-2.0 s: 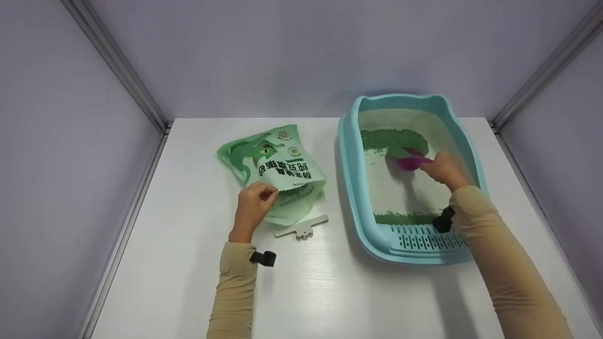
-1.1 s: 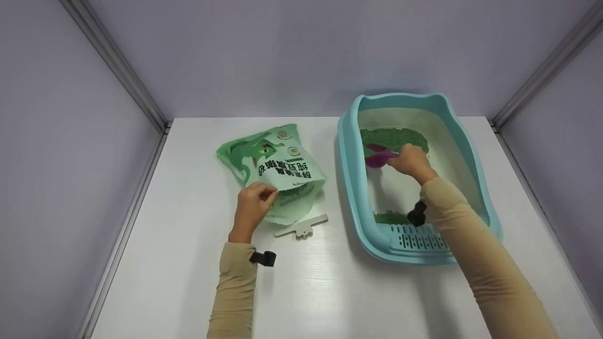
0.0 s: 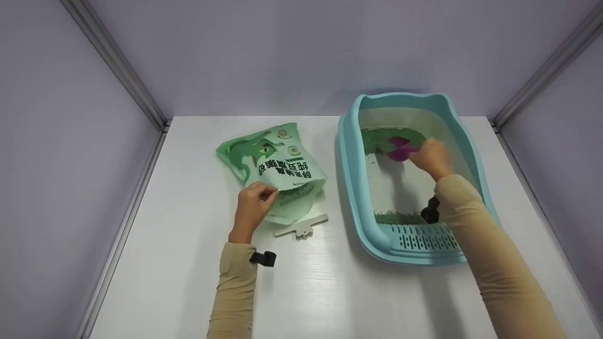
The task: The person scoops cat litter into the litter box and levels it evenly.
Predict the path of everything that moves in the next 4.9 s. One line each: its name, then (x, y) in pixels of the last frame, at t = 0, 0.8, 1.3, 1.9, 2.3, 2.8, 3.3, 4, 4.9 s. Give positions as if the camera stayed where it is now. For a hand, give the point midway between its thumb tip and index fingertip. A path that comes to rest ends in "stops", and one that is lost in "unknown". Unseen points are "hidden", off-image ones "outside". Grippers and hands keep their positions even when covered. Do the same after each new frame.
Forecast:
purple plastic scoop: (403, 150) (427, 149) (438, 147) (442, 146) (426, 140) (429, 132) (423, 134) (412, 146) (406, 157)
right hand: (414, 155) (437, 155) (449, 157) (451, 156) (440, 154) (441, 150) (441, 151) (429, 163) (424, 176)

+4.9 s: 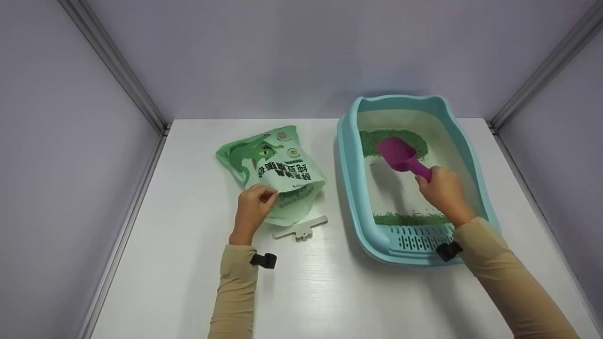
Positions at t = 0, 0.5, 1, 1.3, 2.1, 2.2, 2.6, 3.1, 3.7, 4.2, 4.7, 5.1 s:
purple plastic scoop: (404, 158) (407, 161) (406, 163) (403, 163) (388, 168) (384, 170) (373, 177) (351, 193) (339, 205) (328, 215) (322, 217) (321, 213)
right hand: (422, 177) (427, 185) (426, 189) (424, 190) (413, 196) (411, 198) (400, 204) (381, 218) (369, 229) (359, 236) (352, 235) (345, 232)

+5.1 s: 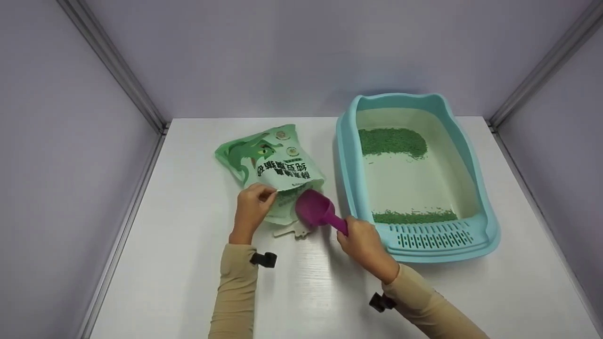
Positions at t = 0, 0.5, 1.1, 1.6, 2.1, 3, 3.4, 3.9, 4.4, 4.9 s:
purple plastic scoop: (320, 212) (322, 204) (313, 197) (307, 196) (306, 195) (306, 203) (306, 212) (307, 216) (306, 219) (307, 226)
right hand: (345, 230) (339, 222) (326, 214) (315, 211) (317, 216) (318, 224) (323, 240) (328, 246) (332, 250) (336, 255)

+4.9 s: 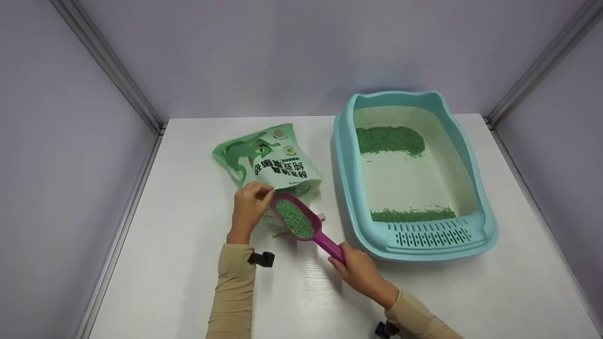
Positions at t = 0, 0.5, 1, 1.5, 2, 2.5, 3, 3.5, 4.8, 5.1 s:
purple plastic scoop: (304, 225) (308, 227) (312, 226) (316, 224) (324, 218) (330, 214) (347, 202) (362, 193) (395, 173) (402, 170)
right hand: (334, 254) (340, 257) (346, 257) (351, 255) (359, 249) (365, 245) (378, 237) (392, 230) (422, 212) (428, 206)

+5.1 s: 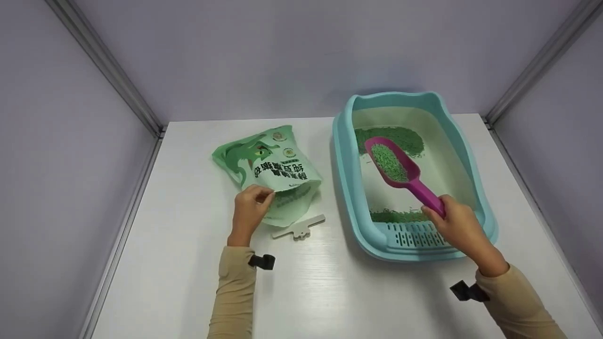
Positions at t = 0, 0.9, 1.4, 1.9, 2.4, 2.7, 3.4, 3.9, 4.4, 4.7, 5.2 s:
purple plastic scoop: (401, 170) (419, 160) (428, 154) (434, 151) (435, 153) (436, 154) (438, 160) (436, 159) (418, 158) (403, 156) (380, 155)
right hand: (428, 207) (440, 194) (447, 184) (449, 177) (448, 175) (448, 174) (450, 174) (446, 168) (430, 164) (419, 161) (396, 163)

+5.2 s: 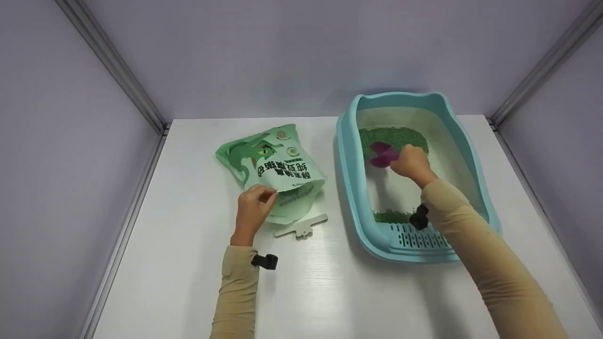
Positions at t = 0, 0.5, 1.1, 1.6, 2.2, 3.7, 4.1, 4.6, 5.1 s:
purple plastic scoop: (384, 155) (379, 146) (388, 142) (386, 148) (387, 154) (391, 172) (396, 170) (400, 169) (387, 180)
right hand: (400, 163) (397, 159) (408, 159) (407, 163) (408, 171) (412, 192) (418, 195) (421, 199) (412, 209)

